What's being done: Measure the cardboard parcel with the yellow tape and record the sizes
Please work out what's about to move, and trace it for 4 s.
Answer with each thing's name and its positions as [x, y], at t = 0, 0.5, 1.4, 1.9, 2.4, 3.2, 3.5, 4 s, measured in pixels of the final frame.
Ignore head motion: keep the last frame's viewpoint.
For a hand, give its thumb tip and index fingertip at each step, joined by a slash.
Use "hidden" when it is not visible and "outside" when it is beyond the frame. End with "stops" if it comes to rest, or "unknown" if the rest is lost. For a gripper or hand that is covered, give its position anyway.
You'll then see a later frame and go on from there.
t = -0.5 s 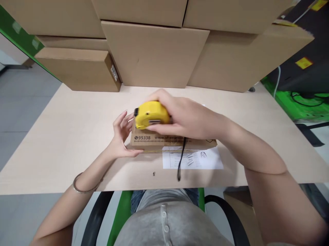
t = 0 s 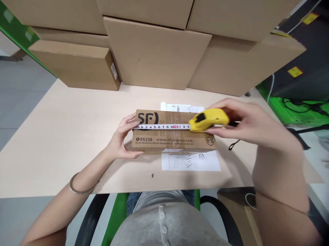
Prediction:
small cardboard parcel with yellow tape: [172, 133] [173, 133] [164, 138] [164, 141] [163, 142] stops
yellow tape measure: [210, 120] [235, 124] [165, 134] [166, 131] stops
black pen: [195, 117] [195, 117] [195, 117] [195, 117] [215, 119] [209, 151] [207, 142] [225, 130]
left hand: [143, 155]/[136, 124] [142, 155]/[136, 123] [140, 118]/[145, 118] [141, 121]/[143, 119] [143, 122]/[143, 120] stops
right hand: [209, 132]/[208, 119] [231, 133]/[230, 120] [159, 135]/[163, 126] [195, 110]/[201, 116] [201, 129]/[206, 133] [200, 144]/[212, 148] [205, 149]/[215, 147] [204, 130]/[208, 133]

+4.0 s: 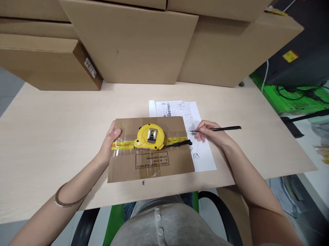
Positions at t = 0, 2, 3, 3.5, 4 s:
black pen: [217, 129] [213, 125] [213, 125] [212, 123] [206, 123]
right hand: [196, 129]/[201, 131] [190, 135]/[200, 137] stops

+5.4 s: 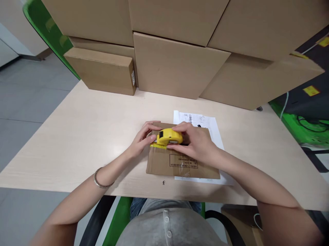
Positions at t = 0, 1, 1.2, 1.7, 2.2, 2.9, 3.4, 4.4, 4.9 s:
small cardboard parcel with yellow tape: [181, 152] [186, 152] [186, 154] [184, 152] [185, 151] [185, 151] [185, 151] [192, 148] [193, 146]
yellow tape measure: [169, 137] [200, 136] [163, 139] [231, 178] [210, 139] [215, 131] [242, 149] [200, 126] [207, 134]
left hand: [154, 135]/[160, 131] [156, 137]/[160, 128] [149, 135]/[160, 127] [196, 189]/[201, 171] [191, 189]/[212, 180] [192, 190]/[211, 178] [158, 134]/[158, 126] [160, 165]/[151, 119] [158, 166]/[161, 134]
right hand: [167, 147]/[171, 134] [200, 145]/[197, 135] [171, 142]/[161, 138] [234, 179]/[232, 193] [217, 139]/[208, 144] [222, 130]/[209, 136] [238, 155]/[230, 148] [201, 144]/[203, 119] [210, 147]/[205, 127]

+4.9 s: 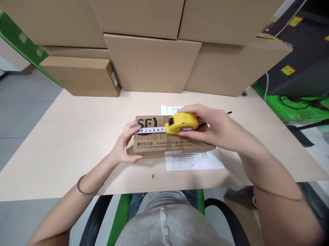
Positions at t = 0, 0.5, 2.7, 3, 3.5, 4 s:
small cardboard parcel with yellow tape: [172, 137] [173, 136] [161, 143] stops
yellow tape measure: [182, 124] [230, 124] [166, 143] stops
black pen: hidden hidden [197, 129] [199, 122] [214, 123] [219, 125]
left hand: [143, 160]/[138, 129] [143, 161]/[139, 128] [137, 125]/[139, 124] stops
right hand: [182, 134]/[176, 117] [229, 132]/[225, 115] [195, 134]/[201, 142] [200, 128]/[202, 136] [196, 131]/[201, 133] [196, 130]/[201, 134]

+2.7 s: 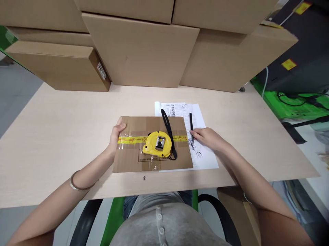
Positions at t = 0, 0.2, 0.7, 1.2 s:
black pen: [192, 128] [194, 120] [210, 122] [215, 125]
right hand: [190, 132]/[196, 140] [195, 126]/[197, 134] [191, 130]/[196, 132] [190, 129]/[196, 133]

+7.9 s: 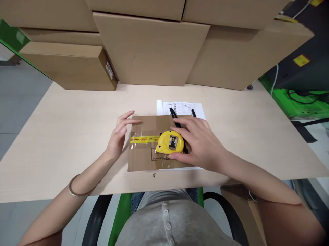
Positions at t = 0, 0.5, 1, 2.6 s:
yellow tape measure: [171, 143] [140, 130] [149, 134] [139, 137]
left hand: [126, 127]/[137, 123] [118, 125]/[136, 121] [131, 136]/[139, 124] [119, 127]/[137, 121]
right hand: [168, 155]/[171, 129] [138, 142]/[131, 125] [149, 143]/[139, 129] [151, 135]/[131, 133]

